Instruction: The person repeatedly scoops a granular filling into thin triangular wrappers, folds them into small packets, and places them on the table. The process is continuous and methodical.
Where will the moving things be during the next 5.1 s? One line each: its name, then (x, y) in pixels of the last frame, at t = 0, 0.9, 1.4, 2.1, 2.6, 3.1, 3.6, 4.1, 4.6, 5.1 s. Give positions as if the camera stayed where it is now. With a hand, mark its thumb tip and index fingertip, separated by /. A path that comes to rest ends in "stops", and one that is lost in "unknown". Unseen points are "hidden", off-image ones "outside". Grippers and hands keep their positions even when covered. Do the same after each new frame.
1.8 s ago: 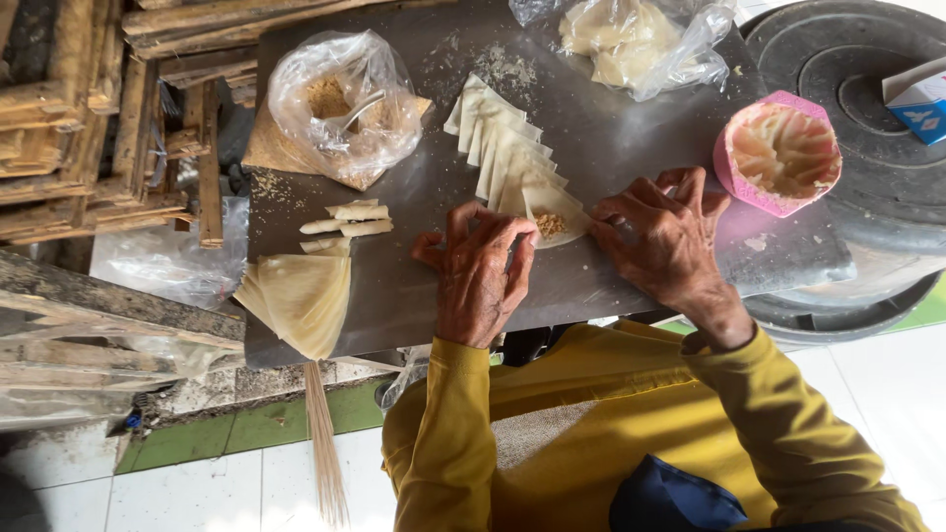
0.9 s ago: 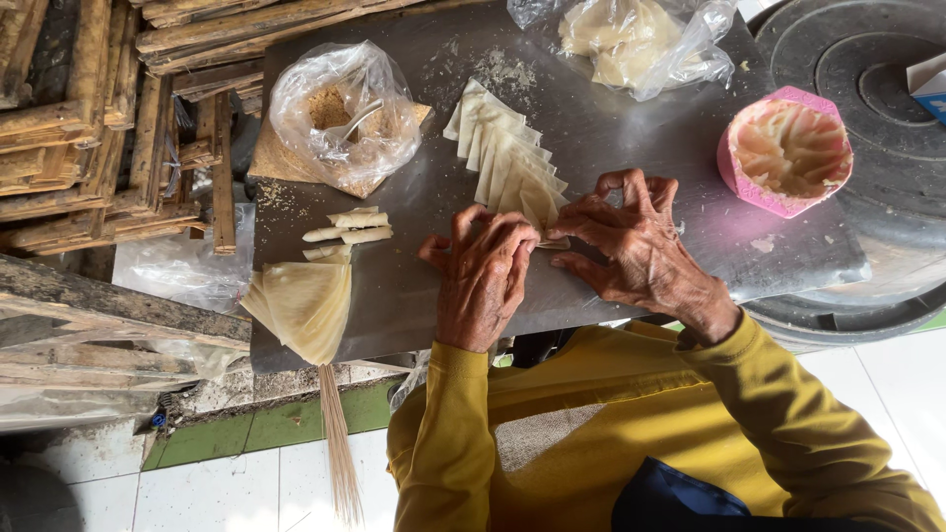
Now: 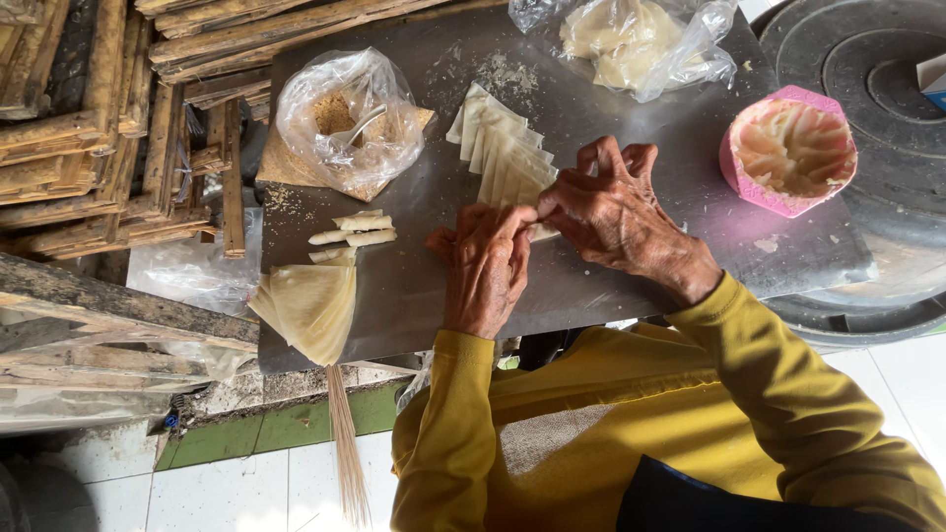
thin triangular pastry wrapper: (538, 223) (536, 223) (537, 223) (541, 223) (535, 220) (533, 220) (533, 219) (530, 214) (529, 211) (522, 204)
left hand: (524, 234)/(529, 226) (526, 231)/(525, 221) (530, 232)/(527, 225) (530, 234)/(529, 223) (530, 228)/(527, 218) (526, 227)/(523, 219) (526, 227)/(523, 212) (526, 221)/(523, 203) stops
right hand: (546, 226)/(545, 216) (547, 232)/(543, 216) (548, 236)/(545, 213) (546, 230)/(543, 217) (545, 237)/(540, 213) (541, 234)/(543, 214) (537, 232)/(538, 213) (548, 225)/(535, 211) (540, 228)/(535, 207) (543, 206)/(530, 191)

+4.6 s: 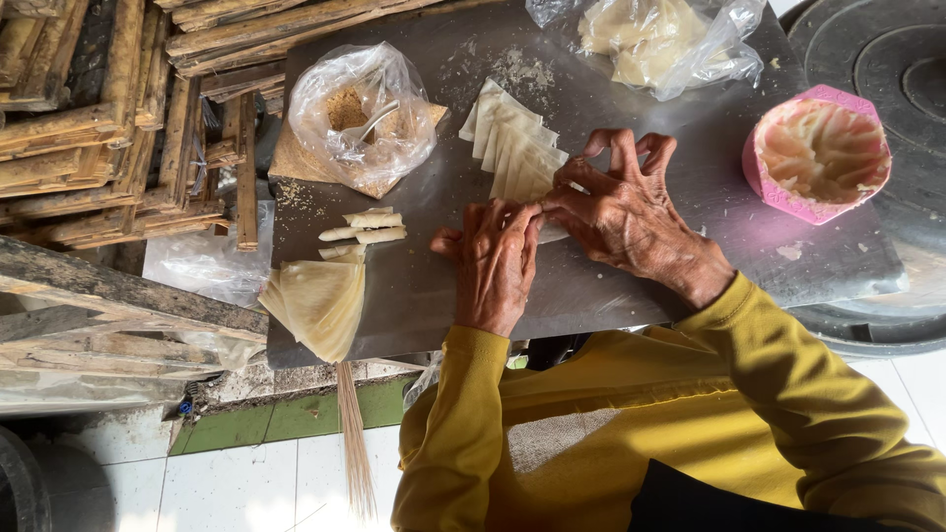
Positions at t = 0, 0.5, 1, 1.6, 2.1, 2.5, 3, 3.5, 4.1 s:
thin triangular pastry wrapper: (544, 211) (538, 205) (532, 193) (528, 171) (523, 161) (557, 124) (415, 168) (379, 196) (379, 196)
left hand: (535, 222)/(539, 205) (538, 226)/(535, 202) (534, 234)/(519, 180) (534, 231)/(511, 163) (536, 232)/(495, 160) (536, 233)/(498, 167) (532, 236)/(517, 201) (520, 254)/(516, 206) (513, 250)/(509, 215)
right hand: (555, 229)/(551, 208) (558, 207)/(546, 191) (549, 216)/(534, 180) (567, 206)/(538, 161) (533, 184)/(540, 161) (557, 129)/(557, 126) (380, 178)/(384, 186) (568, 209)/(564, 194) (512, 195)/(499, 171)

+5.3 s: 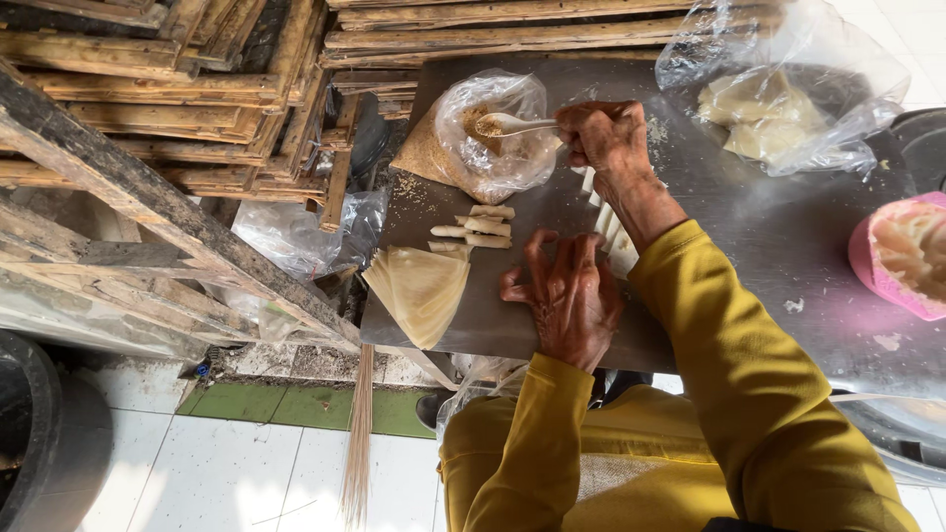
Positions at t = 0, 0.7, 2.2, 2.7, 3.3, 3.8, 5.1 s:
white plastic spoon: (514, 126) (664, 239) (604, 159) (499, 154) stops
thin triangular pastry wrapper: (624, 257) (624, 257) (624, 257) (624, 257) (643, 253) (640, 254) (629, 246)
left hand: (604, 276)/(598, 243) (606, 281)/(595, 266) (617, 267)/(621, 254) (618, 276)/(626, 256) (634, 277)/(638, 269) (633, 277)/(638, 267) (630, 254)/(634, 245)
right hand: (567, 119)/(557, 116) (738, 241)/(726, 231) (683, 190)/(668, 180) (686, 231)/(684, 221) (676, 272)/(674, 259) (653, 295)/(654, 260) (649, 256)/(649, 257)

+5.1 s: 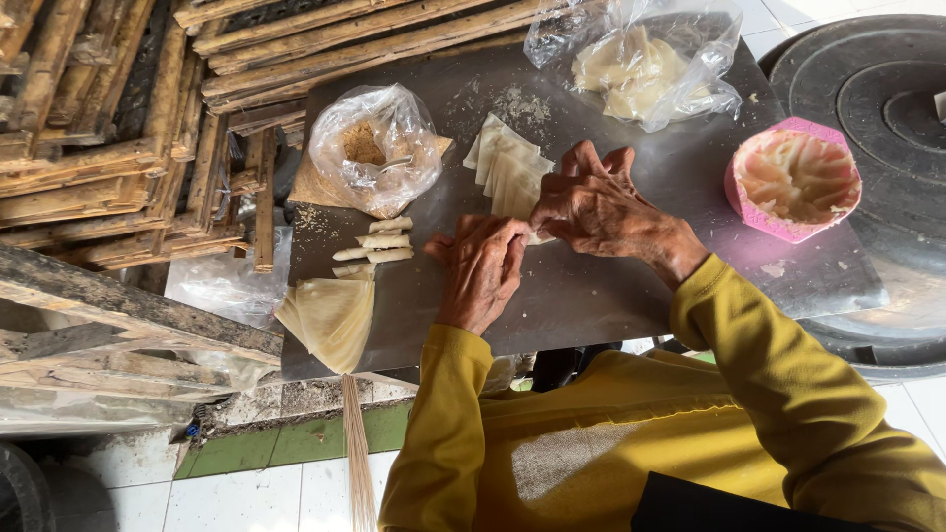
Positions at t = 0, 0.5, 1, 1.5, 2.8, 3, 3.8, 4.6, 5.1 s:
thin triangular pastry wrapper: (534, 226) (534, 227) (531, 229) (531, 227) (523, 219) (526, 218) (517, 208) (502, 189) (506, 182)
left hand: (523, 237)/(524, 228) (522, 240)/(525, 231) (521, 236)/(519, 233) (522, 236)/(522, 232) (514, 235)/(516, 219) (513, 239)/(517, 218) (514, 237)/(508, 215) (515, 237)/(479, 171) (512, 236)/(473, 174)
right hand: (544, 234)/(544, 235) (546, 234)/(543, 234) (539, 235)/(537, 231) (536, 231)/(537, 228) (532, 234)/(530, 215) (537, 227)/(531, 213) (532, 219)/(525, 205) (518, 219)/(505, 176) (535, 208)/(515, 192)

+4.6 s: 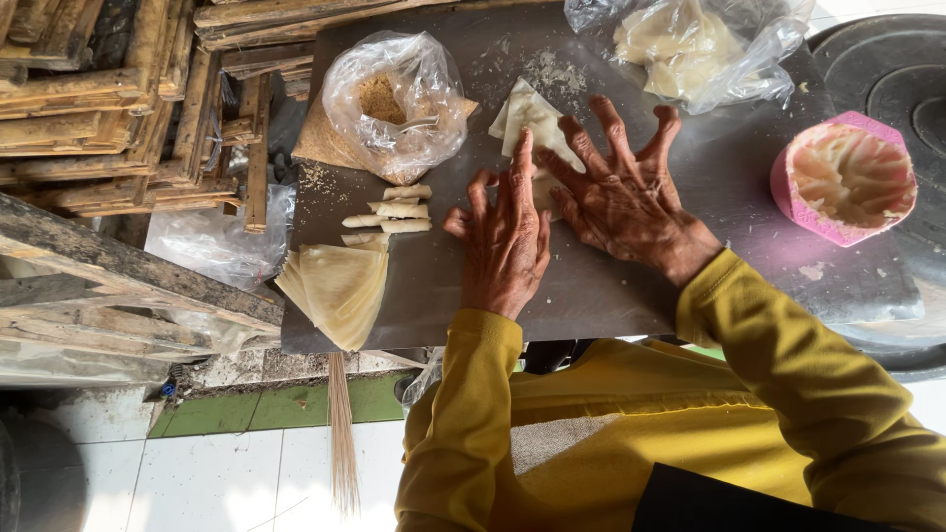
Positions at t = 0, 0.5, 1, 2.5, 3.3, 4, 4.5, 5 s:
white plastic spoon: (411, 126) (411, 126) (411, 126) (411, 126) (393, 121) (395, 103) (402, 95) (388, 112)
thin triangular pastry wrapper: (538, 164) (542, 156) (560, 102) (420, 179) stops
left hand: (548, 216)/(522, 141) (544, 215)/(514, 144) (545, 214)/(519, 152) (538, 235)/(527, 184) (557, 241)/(531, 189) (526, 236)/(513, 194) (523, 233)/(513, 189) (516, 232)/(502, 186)
right hand: (551, 198)/(541, 150) (567, 187)/(548, 169) (649, 124)/(593, 111) (477, 198)/(446, 167) (425, 102)/(420, 125) (424, 80)/(406, 84) (451, 82)/(441, 80) (410, 85)/(401, 80)

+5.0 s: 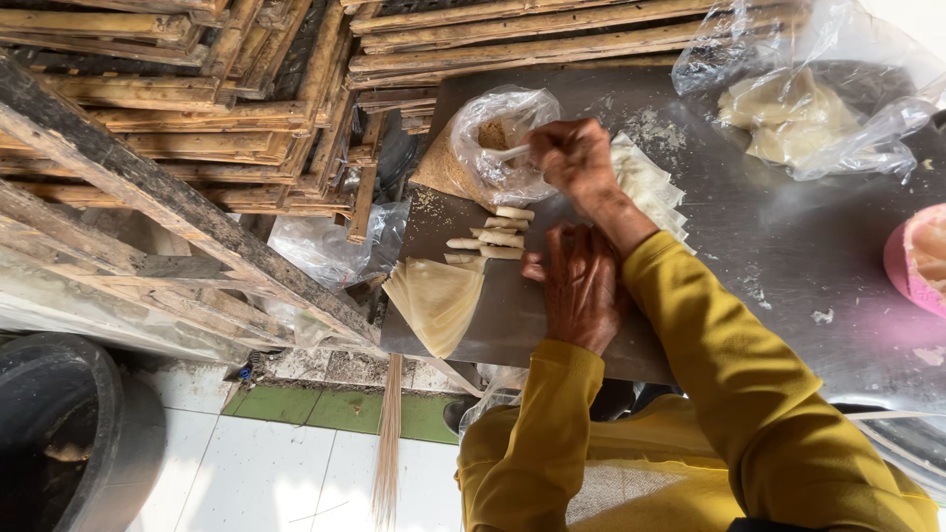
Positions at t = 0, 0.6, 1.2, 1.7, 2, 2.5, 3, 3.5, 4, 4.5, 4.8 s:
white plastic spoon: (506, 154) (582, 153) (707, 243) (697, 251) (682, 250) (649, 173) (503, 143) (518, 148) (532, 136) (692, 210) (711, 243)
left hand: (605, 278)/(601, 234) (628, 272)/(616, 244) (634, 274)/(622, 260) (628, 268)/(623, 262) (627, 265)/(622, 264) (619, 269)/(616, 256) (629, 286)/(611, 235) (622, 279)/(614, 252) (623, 262)/(615, 255) (624, 266)/(625, 253) (631, 265)/(635, 255)
right hand: (529, 133)/(523, 128) (635, 149)/(626, 150) (761, 241)/(752, 233) (756, 267)/(742, 252) (746, 282)/(725, 260) (723, 197)/(713, 190) (528, 143)/(508, 145) (557, 137)/(543, 140) (581, 130)/(571, 126) (759, 206)/(744, 206) (766, 245)/(755, 239)

